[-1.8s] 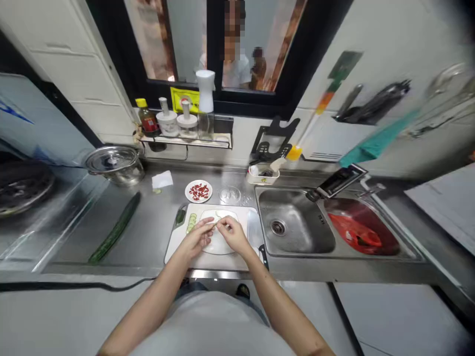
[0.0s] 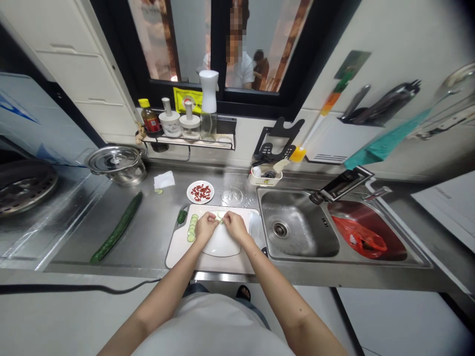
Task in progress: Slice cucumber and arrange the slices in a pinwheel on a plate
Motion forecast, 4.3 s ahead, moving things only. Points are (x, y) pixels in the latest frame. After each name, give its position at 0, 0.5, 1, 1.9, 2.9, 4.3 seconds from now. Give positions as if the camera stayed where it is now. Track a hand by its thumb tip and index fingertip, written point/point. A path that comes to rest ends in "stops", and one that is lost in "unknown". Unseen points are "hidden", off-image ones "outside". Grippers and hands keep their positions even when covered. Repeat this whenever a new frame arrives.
left hand: (217, 221)/(215, 219) (215, 218)/(215, 216) (215, 217)/(215, 216) (218, 216)/(215, 215) (218, 216)/(214, 215) (191, 222)/(191, 222)
right hand: (225, 218)/(224, 220) (226, 215)/(225, 216) (225, 215)/(224, 216) (228, 216)/(229, 216) (226, 218)/(229, 218) (231, 230)/(230, 234)

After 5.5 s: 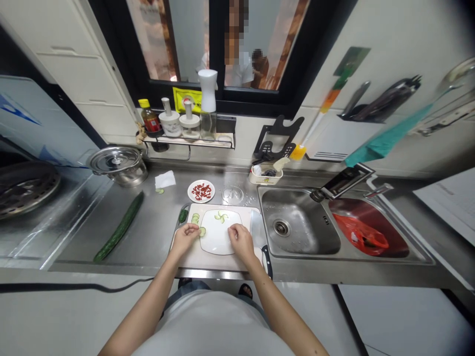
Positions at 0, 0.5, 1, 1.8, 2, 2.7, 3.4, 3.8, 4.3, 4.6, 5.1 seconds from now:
thin cucumber slice: (202, 232) (213, 233) (220, 230) (223, 230) (225, 232) (230, 234) (229, 236) (232, 229) stops
left hand: (201, 229)/(198, 229) (214, 229)/(210, 227) (218, 223)/(218, 227) (224, 229)/(220, 221) (227, 234)/(222, 224) (227, 235)/(230, 229) (229, 236)/(231, 232) (231, 230)/(231, 226) stops
right hand: (233, 229)/(230, 232) (217, 229)/(215, 230) (224, 227)/(221, 229) (227, 231)/(225, 232) (228, 235)/(227, 238) (234, 237)/(234, 241) (234, 243)/(233, 243) (236, 237)/(234, 237) (237, 234)/(239, 232) stops

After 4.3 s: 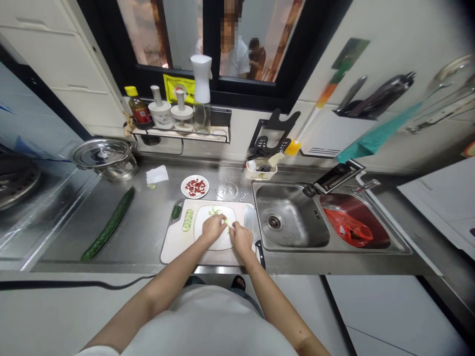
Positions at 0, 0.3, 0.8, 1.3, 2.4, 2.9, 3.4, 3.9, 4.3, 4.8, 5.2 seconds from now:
thin cucumber slice: (186, 228) (186, 228) (186, 228) (186, 228) (186, 228) (186, 228) (186, 228) (186, 227) (187, 226) (200, 220) (207, 222)
left hand: (225, 223)/(226, 219) (225, 222)/(226, 219) (225, 222)/(226, 218) (225, 222)/(226, 218) (224, 223)/(225, 219) (208, 228)/(208, 226) (182, 231)/(179, 229) (185, 228)/(182, 227) (187, 225)/(184, 226) (199, 218)/(196, 218) (207, 219)/(204, 217)
right hand: (232, 229)/(234, 227) (232, 227)/(234, 226) (231, 227)/(235, 225) (232, 227)/(234, 227) (233, 227)/(236, 228) (234, 228)/(235, 229) (233, 227)/(233, 228) (235, 229)/(234, 230) (234, 229)/(233, 230) (219, 219)/(218, 218) (210, 218)/(209, 220)

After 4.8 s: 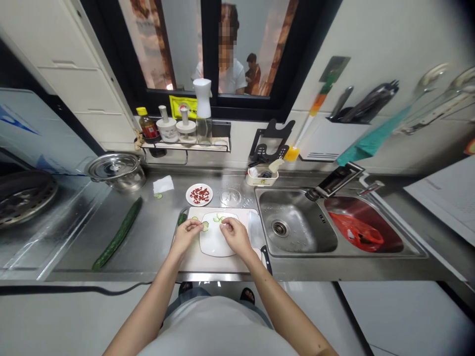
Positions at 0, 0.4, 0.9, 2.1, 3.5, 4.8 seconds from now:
thin cucumber slice: (205, 225) (212, 227) (214, 224) (215, 219) (232, 230) (235, 231)
left hand: (204, 224)/(201, 225) (212, 224)/(208, 223) (213, 218)/(213, 216) (217, 222)/(215, 211) (229, 229)/(229, 230) (229, 227)/(229, 227)
right hand: (223, 225)/(222, 224) (214, 223)/(213, 226) (219, 221)/(218, 223) (218, 223)/(219, 225) (236, 227)/(234, 229) (243, 230)/(243, 231)

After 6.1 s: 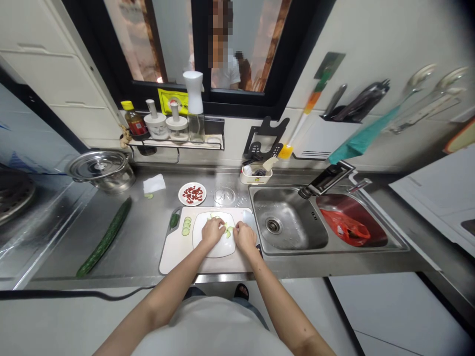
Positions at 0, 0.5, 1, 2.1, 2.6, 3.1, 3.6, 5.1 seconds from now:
thin cucumber slice: (186, 232) (186, 232) (186, 232) (186, 232) (185, 232) (185, 229) (205, 233) (211, 224)
left hand: (223, 226)/(223, 225) (223, 234)/(226, 233) (218, 235)/(221, 234) (184, 233)/(181, 231) (183, 234)/(182, 230) (184, 233)/(184, 231) (203, 230)/(202, 225) (213, 227)/(209, 216)
right hand: (236, 228)/(237, 228) (230, 231)/(229, 232) (234, 228)/(232, 229) (235, 231)/(231, 232) (233, 233)/(229, 233) (230, 235)/(226, 236) (211, 232)/(207, 228) (216, 232)/(211, 231)

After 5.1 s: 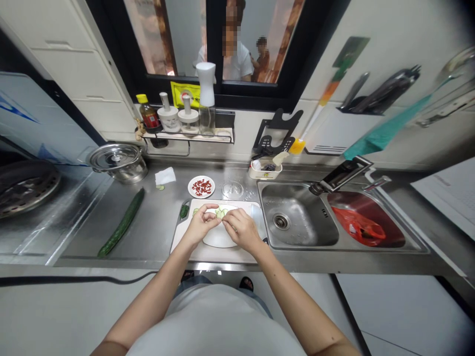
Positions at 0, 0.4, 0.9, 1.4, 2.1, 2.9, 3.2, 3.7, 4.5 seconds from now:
thin cucumber slice: (220, 215) (221, 215) (222, 222) (223, 235) (221, 236) (222, 239) (222, 238) stops
left hand: (222, 218)/(218, 207) (222, 219)/(219, 208) (223, 225)/(222, 215) (219, 233)/(221, 227) (220, 233)/(221, 230) (217, 231)/(220, 228) stops
right hand: (226, 222)/(221, 222) (226, 222)/(222, 224) (226, 226)/(224, 228) (226, 234)/(223, 238) (225, 237)/(223, 238) (226, 238)/(224, 239) (225, 238)/(225, 240) (224, 239)/(224, 241) (227, 237)/(224, 237)

